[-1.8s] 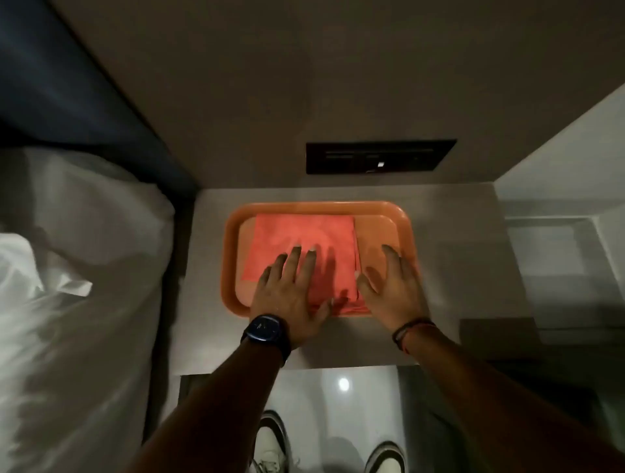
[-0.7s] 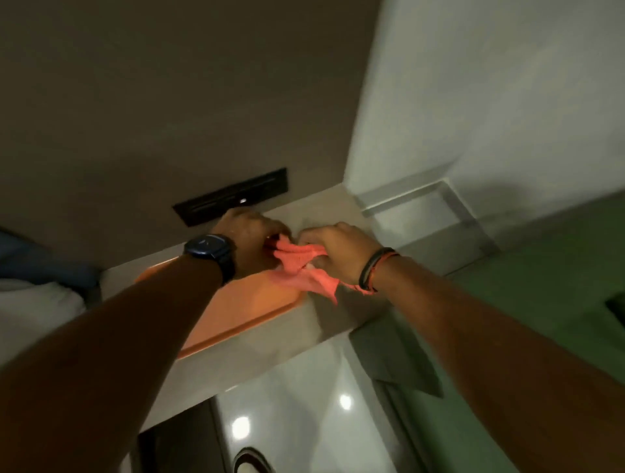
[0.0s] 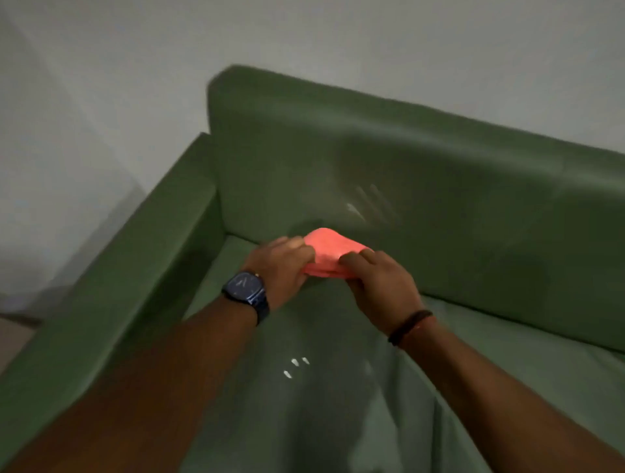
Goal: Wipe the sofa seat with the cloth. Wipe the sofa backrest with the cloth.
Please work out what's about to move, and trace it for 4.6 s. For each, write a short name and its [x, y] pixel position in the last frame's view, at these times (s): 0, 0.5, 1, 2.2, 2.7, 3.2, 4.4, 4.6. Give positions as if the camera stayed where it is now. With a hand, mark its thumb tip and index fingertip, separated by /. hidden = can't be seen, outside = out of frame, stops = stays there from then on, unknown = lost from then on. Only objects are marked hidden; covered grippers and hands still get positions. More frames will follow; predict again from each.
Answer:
coral-red cleaning cloth: [329, 253] [317, 355] [302, 365] [300, 377] [359, 275] [396, 180] [361, 199] [374, 203]
left hand: [295, 275]/[300, 265] [274, 366]/[270, 347] [267, 357]/[254, 329] [274, 361]/[263, 357] [336, 287]/[341, 270] [378, 160]/[367, 154] [347, 198]/[331, 167] [336, 193]/[333, 180]
right hand: [349, 277]/[345, 268] [300, 362]/[318, 328] [270, 367]/[295, 337] [293, 380]/[293, 352] [368, 282]/[369, 270] [351, 195]/[386, 172] [331, 222]/[343, 205] [356, 220]/[361, 221]

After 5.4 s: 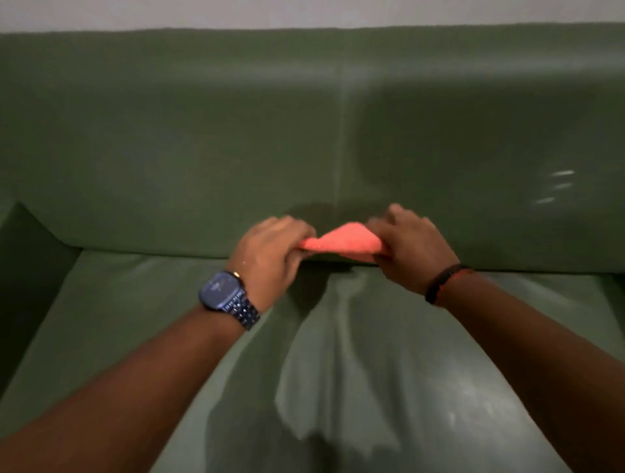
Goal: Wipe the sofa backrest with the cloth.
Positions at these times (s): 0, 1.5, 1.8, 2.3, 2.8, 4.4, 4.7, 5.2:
coral-red cleaning cloth: [346, 242] [464, 429] [482, 425] [460, 424] [490, 397] [562, 161] [560, 168] [520, 179]
left hand: [299, 247]/[307, 243] [421, 417]/[401, 379] [418, 413]/[398, 376] [413, 455]/[384, 433] [468, 382]/[472, 377] [556, 167]/[500, 128] [551, 182]/[497, 135] [496, 168]/[485, 158]
right hand: [375, 251]/[369, 233] [417, 427]/[434, 385] [435, 413]/[458, 380] [409, 399]/[398, 361] [513, 370]/[508, 354] [531, 177]/[593, 174] [519, 183]/[574, 174] [507, 166]/[583, 119]

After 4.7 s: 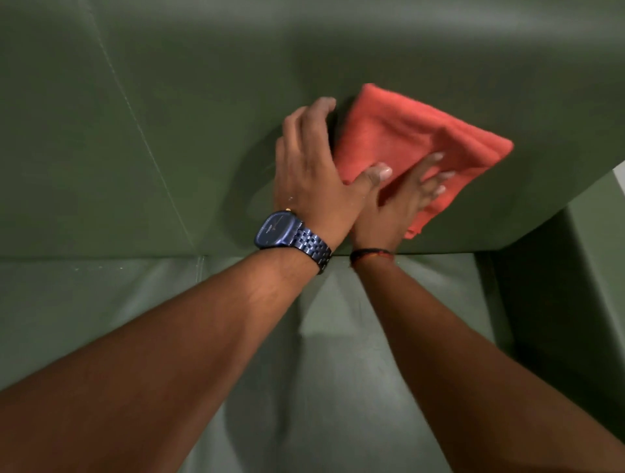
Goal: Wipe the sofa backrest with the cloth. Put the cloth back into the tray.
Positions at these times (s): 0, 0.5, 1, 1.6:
coral-red cleaning cloth: [410, 151] [358, 167] hidden hidden
left hand: [391, 171]/[332, 107] [327, 154]/[306, 141] unknown
right hand: [378, 167]/[434, 157] [348, 149]/[428, 90] unknown

